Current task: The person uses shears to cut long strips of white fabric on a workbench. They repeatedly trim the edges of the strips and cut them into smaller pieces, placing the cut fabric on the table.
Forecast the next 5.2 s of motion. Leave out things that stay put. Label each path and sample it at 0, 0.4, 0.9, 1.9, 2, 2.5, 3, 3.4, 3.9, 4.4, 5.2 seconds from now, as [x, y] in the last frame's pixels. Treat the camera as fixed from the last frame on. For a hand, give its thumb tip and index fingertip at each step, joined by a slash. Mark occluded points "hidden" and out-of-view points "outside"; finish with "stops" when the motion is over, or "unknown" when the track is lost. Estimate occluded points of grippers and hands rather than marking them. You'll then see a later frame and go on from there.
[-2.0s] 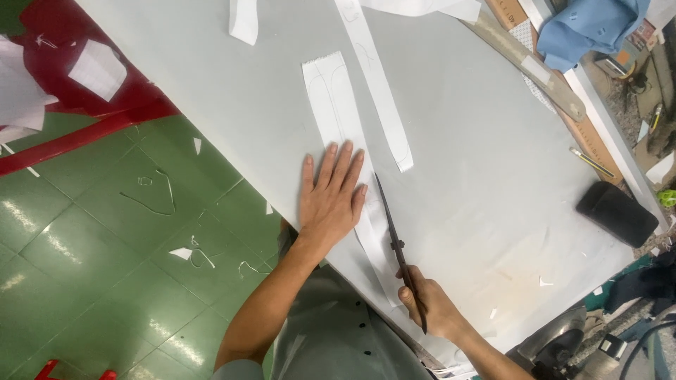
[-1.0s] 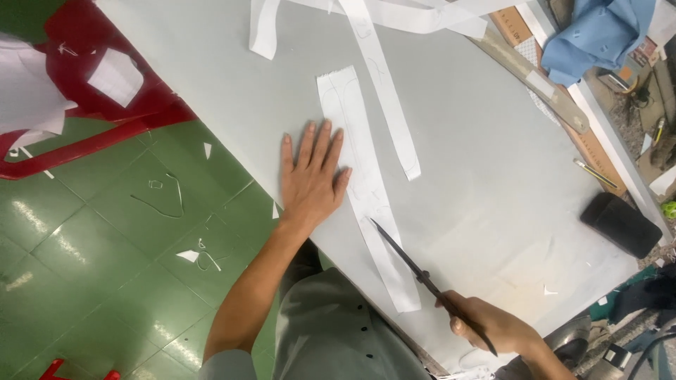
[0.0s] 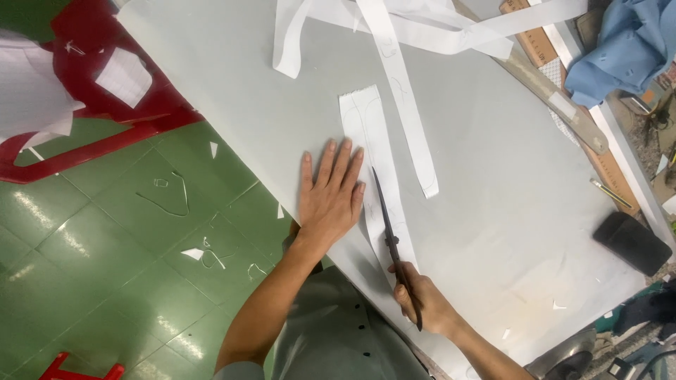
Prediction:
large black tailor's shears: [392, 242] [390, 237] [385, 220] [384, 210] [386, 211] [380, 183] [380, 181] [383, 179] [383, 167] [478, 255] [528, 293]
white fabric strip: [386, 203] [386, 203] [386, 203] [386, 203] [386, 203] [386, 203] [386, 203] [386, 203] [386, 203] [386, 203] [469, 309]
white fabric strip: hidden hidden hidden [370, 210] [370, 210] [370, 210] [370, 210] [370, 210] [370, 210] [369, 182] [352, 93]
left hand: [364, 184]/[361, 149] [364, 184]/[361, 148] [362, 171]/[350, 130] [360, 149]/[353, 104] [361, 148]/[348, 103] [362, 147]/[346, 99] [362, 147]/[346, 98] [362, 147]/[346, 98] [363, 147]/[347, 102] [352, 91]/[353, 70] [492, 273]/[490, 278]
right hand: [395, 285]/[388, 275] [392, 282]/[387, 278] [390, 265]/[380, 258] [385, 251]/[382, 254] [389, 253]/[384, 256] [381, 225]/[375, 223] [379, 220]/[376, 222] [386, 220]/[386, 228] [391, 199]/[385, 216] [452, 308]/[453, 287] [482, 352]/[492, 304]

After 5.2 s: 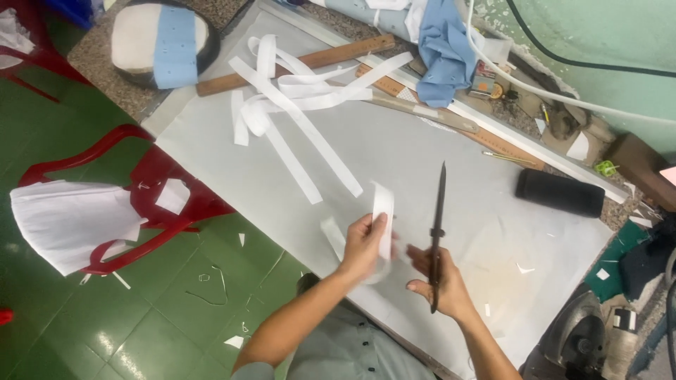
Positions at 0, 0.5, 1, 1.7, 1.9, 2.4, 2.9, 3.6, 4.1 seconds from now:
large black tailor's shears: [436, 233] [363, 229] [382, 215] [394, 214] [419, 260] [446, 288] [440, 321] [414, 339] [403, 330]
white fabric strip: [380, 248] [296, 212] [274, 179] [287, 190] [311, 210] [376, 263] [310, 213] [318, 222] [321, 227]
left hand: [384, 215]/[392, 224] [233, 150]/[238, 148] [321, 184]/[308, 155] [352, 252]/[330, 223] [388, 284]/[366, 250] [352, 235]/[331, 210] [294, 201]/[273, 185] [370, 295]/[377, 298] [370, 294]/[376, 296]
right hand: [411, 287]/[422, 256] [353, 283]/[359, 263] [365, 238]/[387, 235] [383, 245]/[392, 250] [419, 292]/[423, 296] [447, 325]/[447, 315] [455, 359]/[451, 350] [427, 372]/[420, 372] [411, 365]/[407, 357]

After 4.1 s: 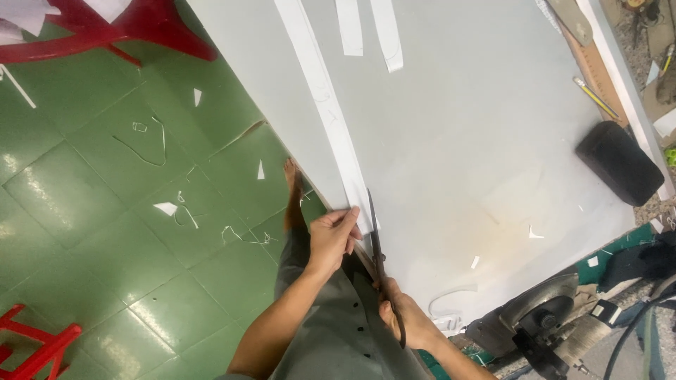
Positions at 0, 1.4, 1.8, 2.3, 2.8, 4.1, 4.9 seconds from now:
large black tailor's shears: [379, 260] [393, 263] [377, 229] [377, 231] [377, 232] [367, 188] [360, 173]
left hand: [357, 210]/[362, 214] [356, 211]/[361, 224] [356, 212]/[356, 232] [341, 150]/[329, 112] [343, 150]/[329, 108] [334, 144]/[328, 108] [314, 83]/[301, 39]
right hand: [380, 301]/[371, 287] [399, 304]/[390, 298] [381, 269]/[374, 262] [381, 272]/[374, 266] [377, 271]/[376, 274] [368, 227]/[369, 228] [359, 208]/[359, 210]

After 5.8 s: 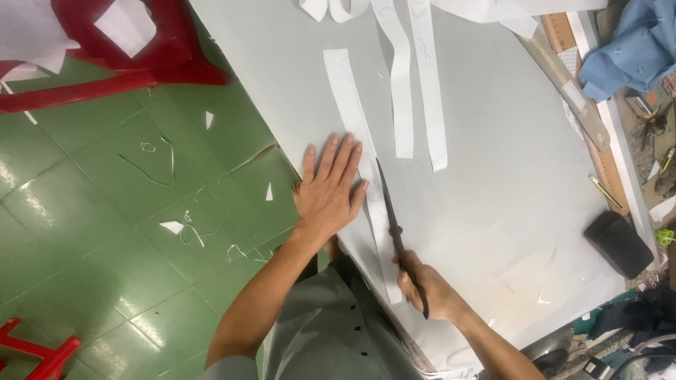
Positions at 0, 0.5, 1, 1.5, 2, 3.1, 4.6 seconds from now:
large black tailor's shears: [396, 231] [390, 219] [395, 222] [386, 201] [382, 191] [376, 158] [603, 188]
white fabric strip: [369, 174] [369, 174] [369, 174] [369, 174] [369, 174] [369, 174] [456, 225]
left hand: [367, 181]/[360, 142] [367, 181]/[360, 143] [368, 182]/[361, 143] [347, 108]/[342, 63] [348, 108]/[343, 63] [348, 109]/[343, 65] [487, 271]/[477, 256]
right hand: [400, 274]/[393, 267] [390, 261]/[387, 255] [397, 264]/[391, 258] [389, 242]/[381, 240] [383, 231]/[379, 231] [377, 190]/[375, 205] [513, 231]/[536, 212]

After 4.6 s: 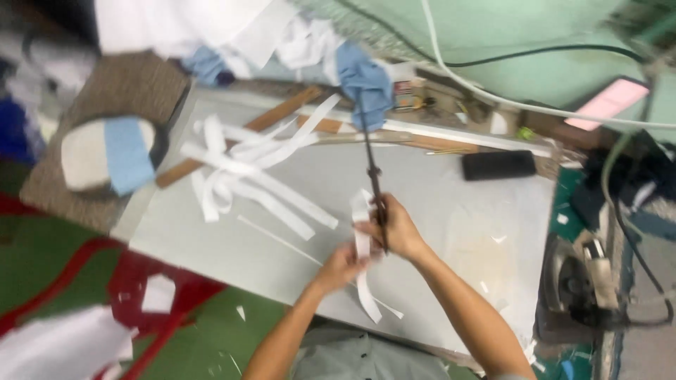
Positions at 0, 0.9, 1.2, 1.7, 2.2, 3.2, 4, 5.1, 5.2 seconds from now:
large black tailor's shears: [374, 174] [376, 179] [374, 177] [335, 241] [338, 238] [342, 233] [397, 181] [346, 229] [347, 229]
white fabric strip: [363, 245] [313, 235] [296, 211] [285, 192] [290, 188] [294, 185] [310, 218] [302, 195] [302, 195]
left hand: [378, 256]/[376, 252] [307, 275]/[294, 188] [318, 220]/[317, 228] [298, 190]/[300, 179] [307, 187]/[306, 176] [307, 181]/[312, 179] [338, 221]/[332, 217] [319, 190]/[320, 192] [320, 190]/[321, 189]
right hand: [355, 228]/[370, 207] [346, 236]/[359, 217] [357, 224]/[358, 213] [345, 289]/[328, 263] [345, 290]/[334, 269] [346, 283]/[337, 266] [346, 223]/[367, 205] [329, 288]/[332, 249] [330, 286]/[335, 248]

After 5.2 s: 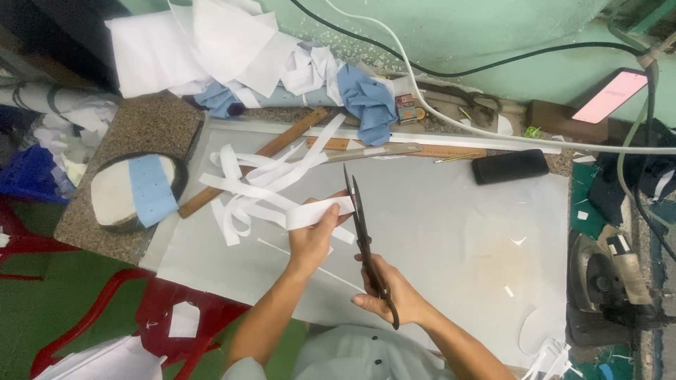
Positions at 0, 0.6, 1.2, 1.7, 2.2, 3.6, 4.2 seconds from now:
left hand: [335, 206]/[337, 206] [346, 198]/[346, 198] stops
right hand: [353, 299]/[354, 261] [359, 288]/[365, 266] [359, 290]/[364, 261] [359, 286]/[365, 262] [359, 285]/[366, 264] [363, 280]/[370, 264] [365, 280]/[372, 264]

